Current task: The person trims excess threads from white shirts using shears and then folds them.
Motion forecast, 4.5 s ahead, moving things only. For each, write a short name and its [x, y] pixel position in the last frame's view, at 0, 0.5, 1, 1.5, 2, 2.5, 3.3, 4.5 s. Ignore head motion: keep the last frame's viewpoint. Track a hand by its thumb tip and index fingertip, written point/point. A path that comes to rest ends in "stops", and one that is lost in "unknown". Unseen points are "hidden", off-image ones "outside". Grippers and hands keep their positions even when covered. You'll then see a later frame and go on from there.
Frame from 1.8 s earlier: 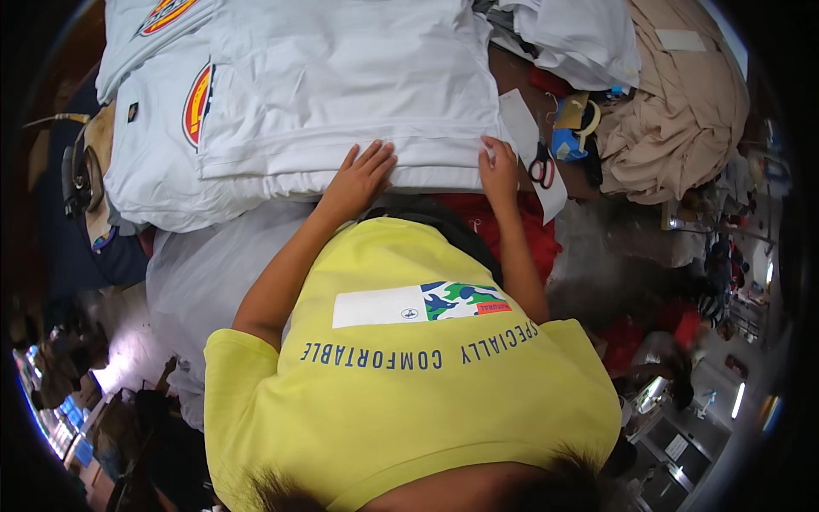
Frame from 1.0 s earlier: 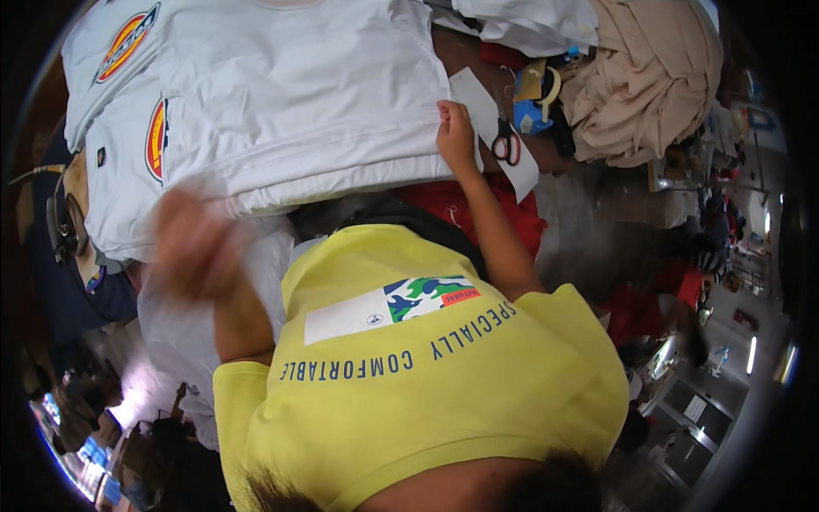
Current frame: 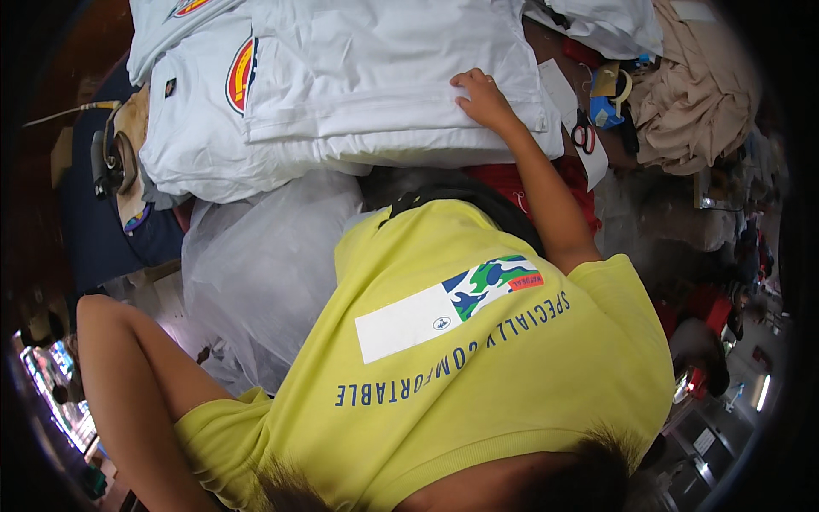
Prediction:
white sleeveless Dickies shirt: [384, 54] [376, 40] [396, 40] [442, 12] [392, 44] [383, 49] [373, 42] [363, 39]
black and red handled shears: [582, 129] [582, 129] [582, 129] [579, 117] [576, 105] [576, 120] [455, 122] [439, 116]
left hand: outside [344, 235]/[361, 240] [365, 122]/[362, 107] [502, 150]/[498, 148] [414, 136]/[418, 138] [403, 116]/[400, 121] [402, 117]/[396, 106] [397, 110]/[391, 99]
right hand: [460, 97]/[456, 83] [482, 102]/[486, 83] [485, 110]/[491, 99] outside [569, 115]/[577, 102] [571, 131]/[574, 119] [463, 158]/[464, 119] [453, 151]/[453, 117]

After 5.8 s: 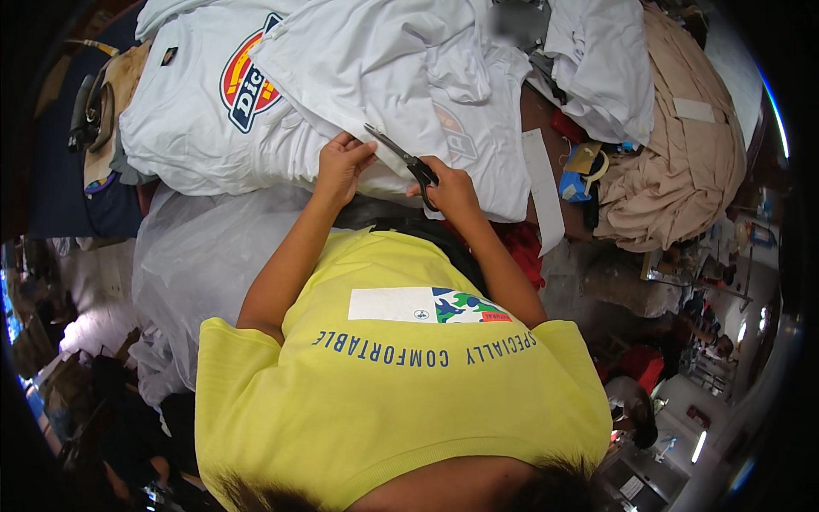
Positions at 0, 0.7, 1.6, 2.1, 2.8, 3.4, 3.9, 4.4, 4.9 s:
white sleeveless Dickies shirt: [365, 67] [365, 66] [367, 63] [375, 64] [383, 73] [381, 70] [381, 67] stops
black and red handled shears: [407, 159] [400, 156] [399, 146] [419, 177] [438, 168] [384, 141] [387, 144] [382, 139] [372, 127]
left hand: [372, 144]/[369, 130] [364, 139]/[361, 127] [357, 133]/[351, 117] [353, 134]/[347, 120] [355, 134]/[350, 123] [349, 135]/[349, 124] [345, 129]/[343, 115] [345, 125]/[341, 112] [342, 122]/[330, 102]
right hand: [405, 194]/[422, 164] [403, 186]/[415, 162] [402, 178]/[415, 149] [438, 195]/[433, 171] [437, 195]/[447, 169] [391, 170]/[401, 141] [390, 177]/[407, 149] [382, 174]/[400, 149] [370, 167]/[393, 135]

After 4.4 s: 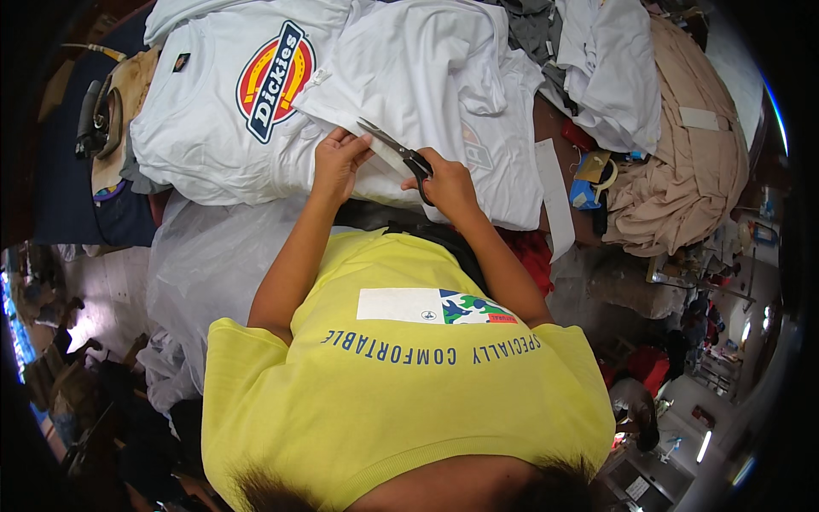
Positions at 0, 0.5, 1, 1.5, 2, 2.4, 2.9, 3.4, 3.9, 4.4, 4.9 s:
black and red handled shears: [402, 151] [393, 139] [391, 137] [391, 140] [387, 135] [374, 123] [366, 117] [364, 118] [362, 118] [358, 115] [344, 107]
left hand: [365, 137]/[361, 123] [362, 134]/[350, 113] [355, 129]/[340, 107] [347, 121]/[332, 101] [343, 118]/[328, 99] [341, 118]/[328, 98] [332, 114]/[322, 98] [324, 111]/[313, 94] [318, 110]/[310, 97] stops
right hand: [402, 185]/[419, 160] [392, 178]/[413, 147] [391, 175]/[412, 145] [391, 172]/[411, 148] [388, 167]/[404, 144] [376, 159]/[395, 129] [369, 155]/[387, 120] [366, 154]/[383, 118] [366, 152]/[382, 120] [363, 145]/[375, 117] [351, 142]/[363, 104]

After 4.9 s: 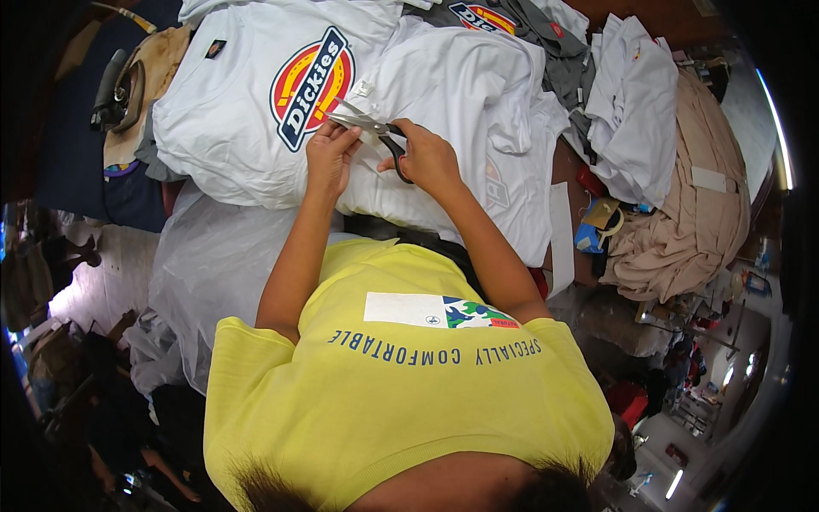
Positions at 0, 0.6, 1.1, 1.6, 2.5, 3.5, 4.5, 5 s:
white sleeveless Dickies shirt: [436, 99] [434, 99] [509, 158] [498, 170] [523, 163] [549, 156] [456, 127] [444, 153]
black and red handled shears: [379, 128] [460, 153] [585, 248] [566, 249] hidden hidden [566, 255] [566, 255]
left hand: [356, 129]/[350, 115] [359, 126]/[349, 106] [499, 298]/[530, 292] [436, 239]/[447, 229] [511, 188]/[524, 171] [534, 286]/[541, 269] [250, 151]/[281, 128] [354, 52]/[381, 31]
right hand: [380, 164]/[397, 128] [440, 160]/[458, 143] [566, 248]/[585, 242] [562, 249]/[567, 244] [582, 251]/[589, 246] [593, 93]/[607, 57] [657, 111]/[665, 108] [523, 172]/[509, 141]

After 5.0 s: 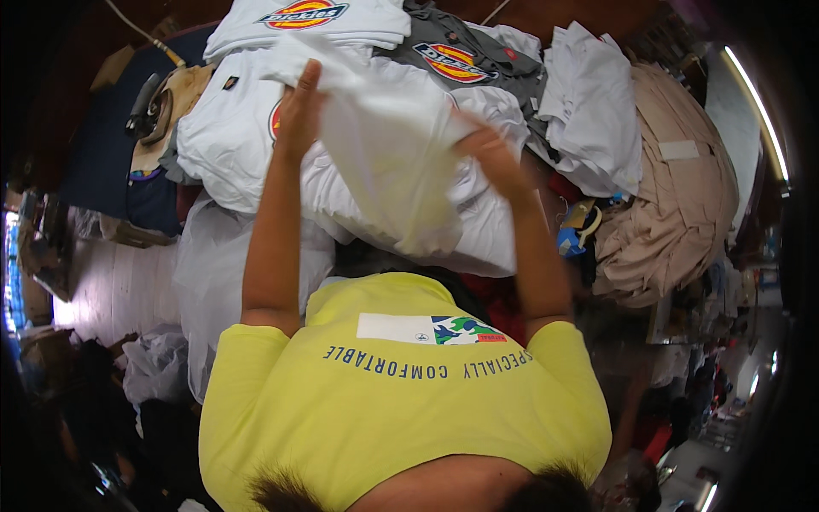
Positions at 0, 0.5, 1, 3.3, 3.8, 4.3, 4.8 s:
white sleeveless Dickies shirt: [390, 147] [483, 103] [424, 182] [465, 52] [418, 156] stops
left hand: [306, 66]/[329, 56] [310, 38]/[319, 15] [345, 138]/[340, 149] unknown
right hand: [452, 147]/[441, 128] [672, 140]/[685, 131] [498, 202]/[505, 197] [727, 186]/[724, 166] [526, 275]/[532, 265] stops

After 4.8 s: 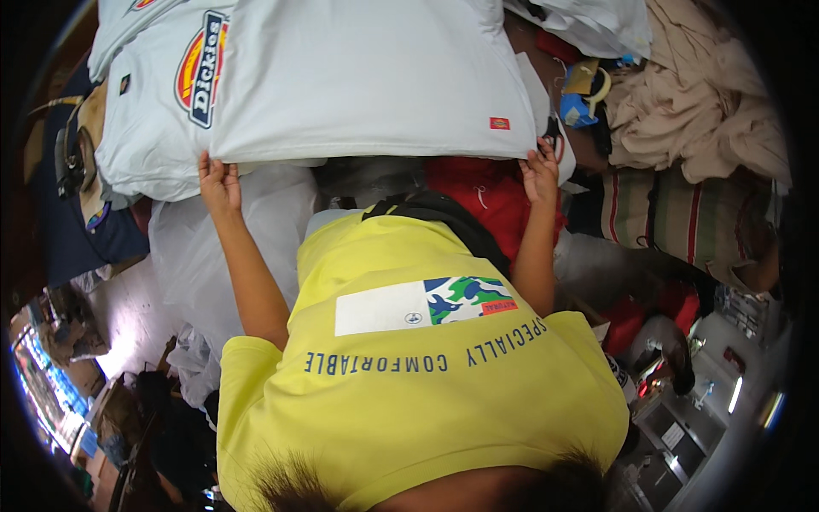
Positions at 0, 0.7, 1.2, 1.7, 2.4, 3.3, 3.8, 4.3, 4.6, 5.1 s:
white sleeveless Dickies shirt: [365, 54] [374, 50] [383, 46] [376, 32] [379, 111] [386, 113] [378, 110] [380, 105] [373, 107] [402, 130]
left hand: [217, 161]/[205, 152] [213, 160]/[201, 150] [209, 137]/[210, 129] [247, 47]/[234, 35] [252, 231]/[250, 224] [246, 175]/[231, 174] [270, 98]/[268, 98] [294, 55]/[309, 51] [232, 62]/[254, 48] [164, 182]/[172, 137]
right hand: [529, 153]/[539, 139] [525, 156]/[536, 140] [524, 157]/[531, 129] [490, 46]/[501, 45] [513, 198]/[516, 201] [510, 139]/[522, 135] [502, 68]/[497, 69] [454, 33]/[451, 43] [483, 23]/[448, 25] [658, 157]/[622, 100]

